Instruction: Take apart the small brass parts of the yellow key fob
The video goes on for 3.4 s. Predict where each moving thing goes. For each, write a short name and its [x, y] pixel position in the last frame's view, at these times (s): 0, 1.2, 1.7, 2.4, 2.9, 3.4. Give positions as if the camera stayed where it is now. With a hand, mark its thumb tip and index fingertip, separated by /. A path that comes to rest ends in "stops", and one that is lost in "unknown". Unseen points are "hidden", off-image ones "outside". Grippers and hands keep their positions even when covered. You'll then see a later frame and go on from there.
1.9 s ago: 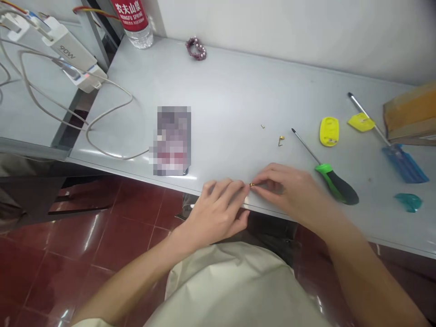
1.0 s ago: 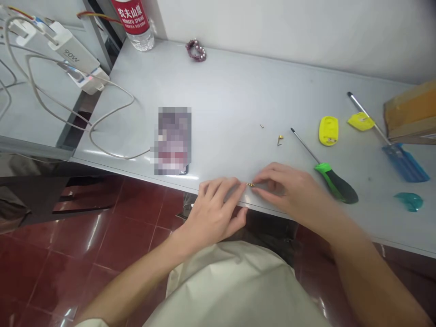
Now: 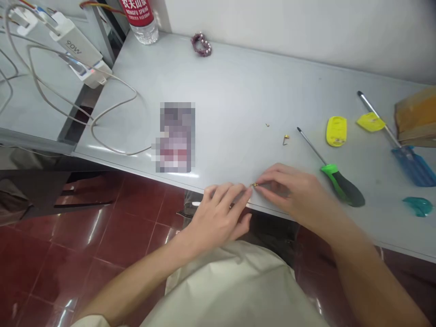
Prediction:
green and black screwdriver: [336, 177] hidden hidden [325, 176] [320, 174] [320, 174]
left hand: [247, 212]/[252, 192] [253, 185]/[254, 184] stops

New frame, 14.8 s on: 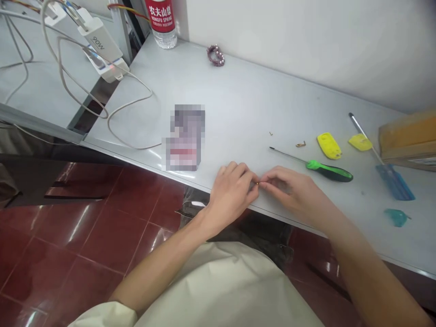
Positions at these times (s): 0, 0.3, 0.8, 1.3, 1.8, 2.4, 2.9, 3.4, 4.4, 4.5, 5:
small brass terminal with screw: [258, 183] [260, 184] [268, 189] [263, 190] [267, 193] [266, 191] [265, 193] [265, 189] [266, 188] [266, 188] [269, 184]
left hand: [256, 184]/[256, 183] [256, 184]/[255, 185] [266, 191]/[266, 188] [259, 191]/[262, 191] [265, 195]/[269, 193] [262, 193]/[266, 193] [262, 194]/[266, 192] [262, 191]/[265, 189] [266, 190]/[267, 188] [266, 191]/[268, 187] [243, 191]/[242, 187]
right hand: [263, 183]/[263, 187] [264, 183]/[265, 188] [270, 185]/[272, 193] [267, 189]/[267, 193] [269, 191]/[272, 199] [268, 193]/[267, 201] [268, 197]/[267, 197] [269, 191]/[267, 193] [269, 187]/[266, 191] [268, 187]/[266, 191] [274, 184]/[272, 186]

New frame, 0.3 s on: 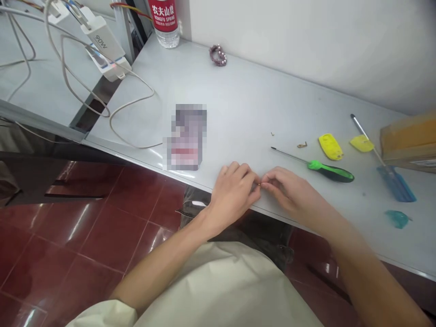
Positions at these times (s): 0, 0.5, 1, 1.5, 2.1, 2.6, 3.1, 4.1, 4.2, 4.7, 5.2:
small brass terminal with screw: [260, 184] [269, 189] [264, 190] [267, 193] [267, 191] [265, 193] [266, 189] [267, 188] stops
left hand: [257, 184]/[256, 185] [267, 191]/[267, 188] [260, 191]/[263, 191] [266, 195]/[269, 193] [263, 193]/[267, 193] [263, 194]/[267, 192] [263, 191]/[266, 189] [267, 190]/[268, 188] [267, 191]/[268, 188] [244, 190]/[243, 187] [246, 187]/[245, 191]
right hand: [264, 183]/[265, 188] [271, 185]/[273, 193] [268, 189]/[268, 193] [270, 191]/[272, 199] [269, 193]/[268, 201] [269, 197]/[267, 197] [269, 191]/[268, 193] [270, 187]/[266, 191] [269, 187]/[266, 191] [275, 184]/[273, 186] [275, 188]/[273, 188]

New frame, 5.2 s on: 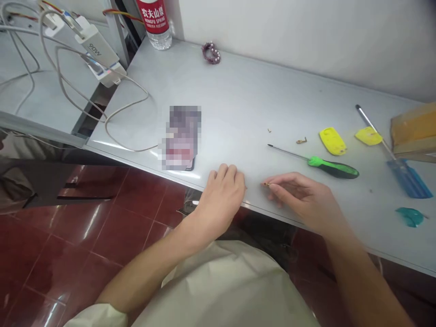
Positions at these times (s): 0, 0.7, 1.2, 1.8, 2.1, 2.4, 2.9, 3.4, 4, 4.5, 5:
small brass terminal with screw: [265, 183] [269, 183] [265, 181] [261, 180] [263, 173] [263, 168] [261, 165] [263, 171] [272, 176] [282, 181] [279, 181]
left hand: [241, 186]/[241, 191] [263, 185]/[268, 184] [261, 184]/[264, 184] [253, 186]/[254, 179] [253, 182]/[253, 178] [256, 196]/[259, 175] [259, 197]/[263, 175] [254, 202]/[256, 185] [267, 172]/[266, 173] [284, 183]/[277, 178] [284, 186]/[282, 179]
right hand: [271, 187]/[270, 187] [274, 184]/[275, 187] [269, 187]/[269, 185] [267, 184]/[266, 182] [269, 177]/[268, 175] [270, 171]/[267, 169] [267, 166]/[269, 169] [268, 165]/[269, 167] [294, 171]/[295, 172] [289, 183]/[285, 183] [285, 182]/[283, 184]

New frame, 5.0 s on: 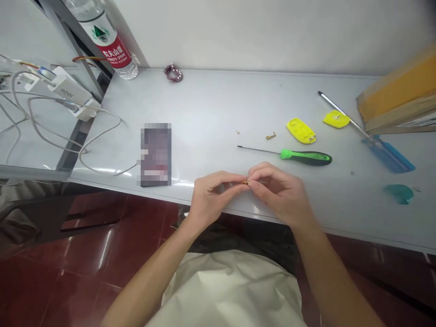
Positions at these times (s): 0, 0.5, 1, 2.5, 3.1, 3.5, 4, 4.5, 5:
small brass terminal with screw: [247, 183] [249, 182] [249, 182] [242, 175] [242, 176] [241, 177] [241, 175] [243, 173] [239, 173]
left hand: [250, 187]/[248, 180] [250, 188]/[253, 176] [249, 188]/[250, 174] [239, 177]/[241, 178] [237, 178]/[242, 176] [237, 181]/[244, 179] [236, 179]/[241, 178] [238, 177]/[242, 175] [234, 182]/[234, 174]
right hand: [251, 183]/[250, 184] [250, 181]/[250, 184] [250, 181]/[252, 184] [246, 177]/[246, 179] [244, 178]/[246, 179] [243, 179]/[245, 179] [243, 176]/[244, 177] [246, 174]/[246, 176] [242, 173]/[244, 174]

